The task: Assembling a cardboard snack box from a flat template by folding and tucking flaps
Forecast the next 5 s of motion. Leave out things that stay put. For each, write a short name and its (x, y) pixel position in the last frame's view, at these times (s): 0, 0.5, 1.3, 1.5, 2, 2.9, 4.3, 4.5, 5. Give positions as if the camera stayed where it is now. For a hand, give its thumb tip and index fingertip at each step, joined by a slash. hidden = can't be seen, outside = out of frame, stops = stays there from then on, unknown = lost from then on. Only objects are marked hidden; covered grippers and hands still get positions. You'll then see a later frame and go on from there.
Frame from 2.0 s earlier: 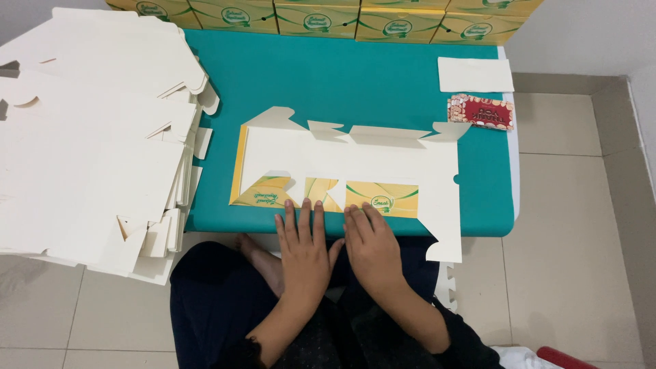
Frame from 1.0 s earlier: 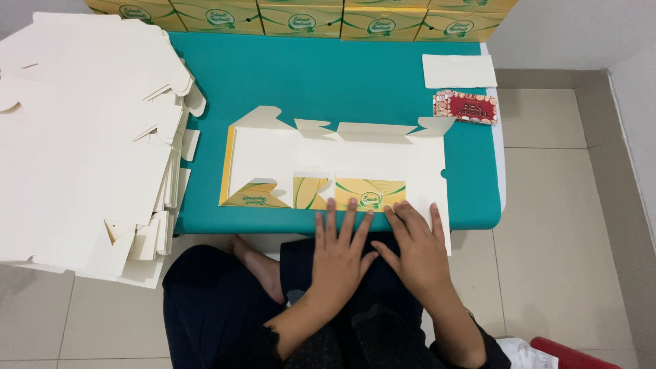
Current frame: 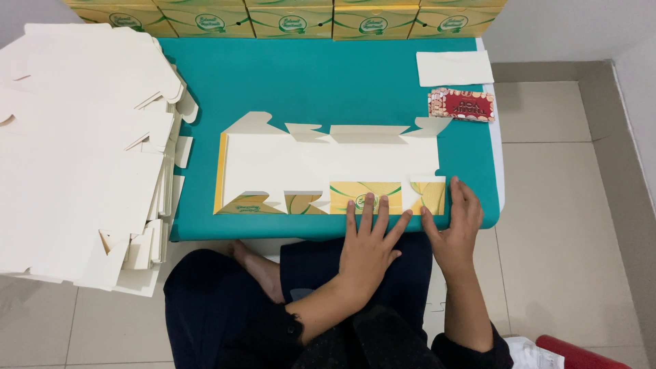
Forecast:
yellow cardboard snack box: (331, 167) (330, 168) (318, 130) (318, 130) (320, 130) (315, 131) (313, 131) (315, 128) (317, 119)
left hand: (399, 253)/(411, 212) (400, 257)/(408, 211) (363, 167)/(363, 154) (368, 168)/(364, 158) (368, 172)/(363, 166) (369, 171)/(364, 162) (295, 179)/(287, 171) (309, 177)/(305, 171) (335, 165)/(334, 163)
right hand: (425, 208)/(454, 180) (422, 214)/(449, 186) (403, 160)/(402, 153) (396, 164)/(394, 157) (409, 163)/(406, 158) (382, 167)/(379, 153) (378, 168)/(381, 155) stops

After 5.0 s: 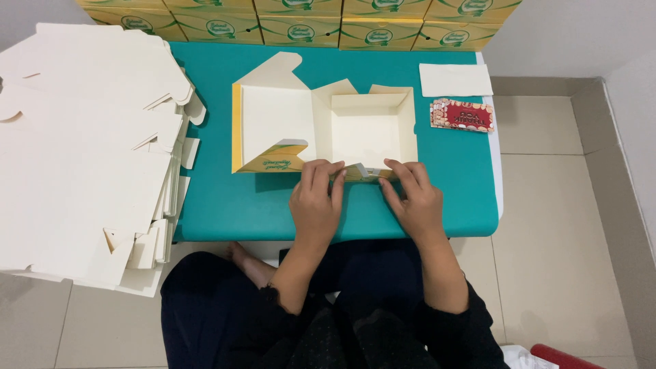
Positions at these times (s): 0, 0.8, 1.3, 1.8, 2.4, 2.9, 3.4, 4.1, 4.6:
yellow cardboard snack box: (326, 125) (338, 122) (345, 121) (346, 130) (343, 132) (372, 122) (375, 124) (375, 120) (371, 122)
left hand: (342, 170)/(341, 168) (361, 171)/(365, 165) (370, 176)/(371, 171) (357, 194)/(354, 190) (353, 205)/(332, 165) (333, 183)/(333, 179) (341, 184)/(334, 182) (342, 184)/(333, 181) (331, 178)/(322, 172)
right hand: (382, 178)/(385, 162) (383, 179)/(386, 163) (384, 178)/(387, 161) (433, 165)/(449, 136) (363, 211)/(356, 199) (356, 186)/(354, 176) (371, 174)/(372, 168) (348, 185)/(346, 170) (346, 188)/(345, 172)

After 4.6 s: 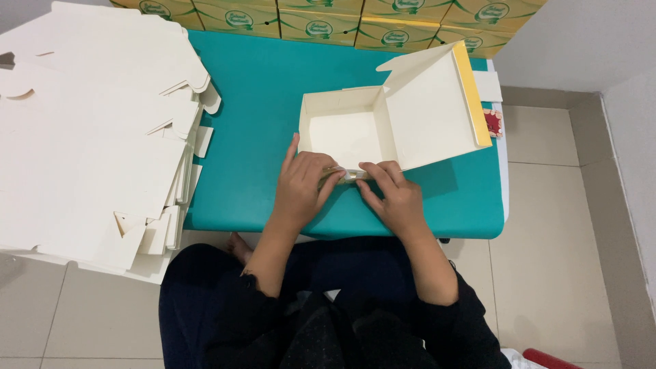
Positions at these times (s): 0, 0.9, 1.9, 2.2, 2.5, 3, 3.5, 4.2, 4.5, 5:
yellow cardboard snack box: (387, 119) (387, 117) (388, 116) (366, 125) (361, 130) (355, 132) (357, 132) (355, 136) (359, 136) (358, 130)
white paper napkin: (488, 86) (488, 86) (488, 86) (488, 86) (488, 86) (488, 86) (474, 78) (539, 38) (414, 92) (350, 163)
left hand: (346, 172)/(337, 165) (345, 178)/(344, 174) (355, 177)/(355, 171) (304, 149)/(289, 119) (321, 166)/(307, 126) (315, 162)/(304, 125) (316, 163)/(306, 126) stops
right hand: (358, 183)/(359, 166) (361, 183)/(360, 169) (361, 181)/(358, 170) (388, 162)/(391, 168) (403, 159)/(402, 129) (422, 134)/(417, 126) (445, 88)/(447, 87) (550, 51)/(547, 49) (404, 114)/(415, 122) (328, 181)/(330, 162)

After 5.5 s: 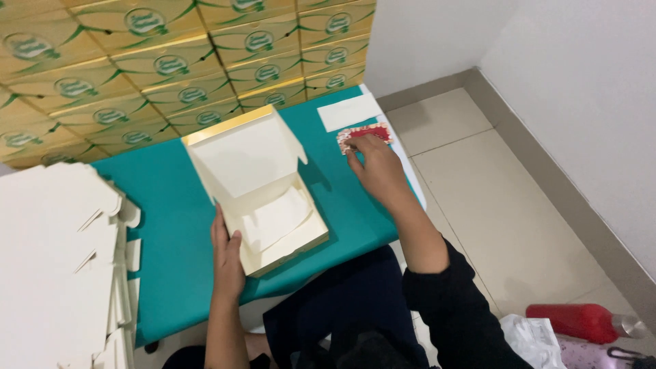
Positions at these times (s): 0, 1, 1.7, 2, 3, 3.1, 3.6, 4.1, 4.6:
yellow cardboard snack box: (261, 193) (263, 189) (266, 184) (264, 185) (272, 210) (273, 214) stops
red thank-you card: (368, 136) (366, 136) (266, 223) (277, 237) (259, 249) stops
left hand: (235, 236)/(219, 206) (237, 227)/(219, 202) (234, 228)/(221, 200) (235, 228)/(221, 201) (228, 237)/(210, 200) (231, 239)/(208, 200) (228, 232)/(205, 202) (230, 236)/(207, 205) (221, 230)/(208, 204)
right hand: (350, 153)/(346, 146) (368, 146)/(364, 145) (299, 204)/(285, 205) (293, 218)/(287, 212) (314, 187)/(302, 163) (317, 191)/(303, 165) (319, 190)/(304, 165) (319, 201)/(302, 169) (321, 200)/(302, 169)

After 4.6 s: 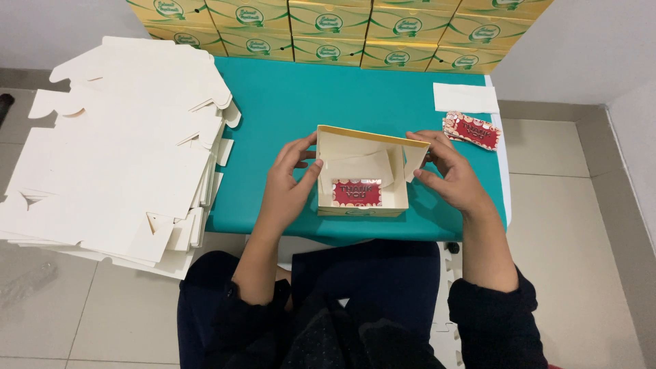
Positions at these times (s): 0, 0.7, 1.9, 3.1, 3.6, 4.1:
yellow cardboard snack box: (365, 171) (365, 171) (369, 170) (375, 168) (378, 162) (377, 159)
left hand: (319, 162)/(317, 134) (318, 163)/(317, 133) (337, 179)/(345, 178) (346, 193)/(343, 170) (340, 190)/(332, 189) (338, 185)/(336, 183)
right hand: (415, 173)/(411, 136) (416, 174)/(410, 136) (405, 180)/(408, 182) (411, 196)/(419, 178) (422, 186)/(426, 194) (420, 189)/(422, 191)

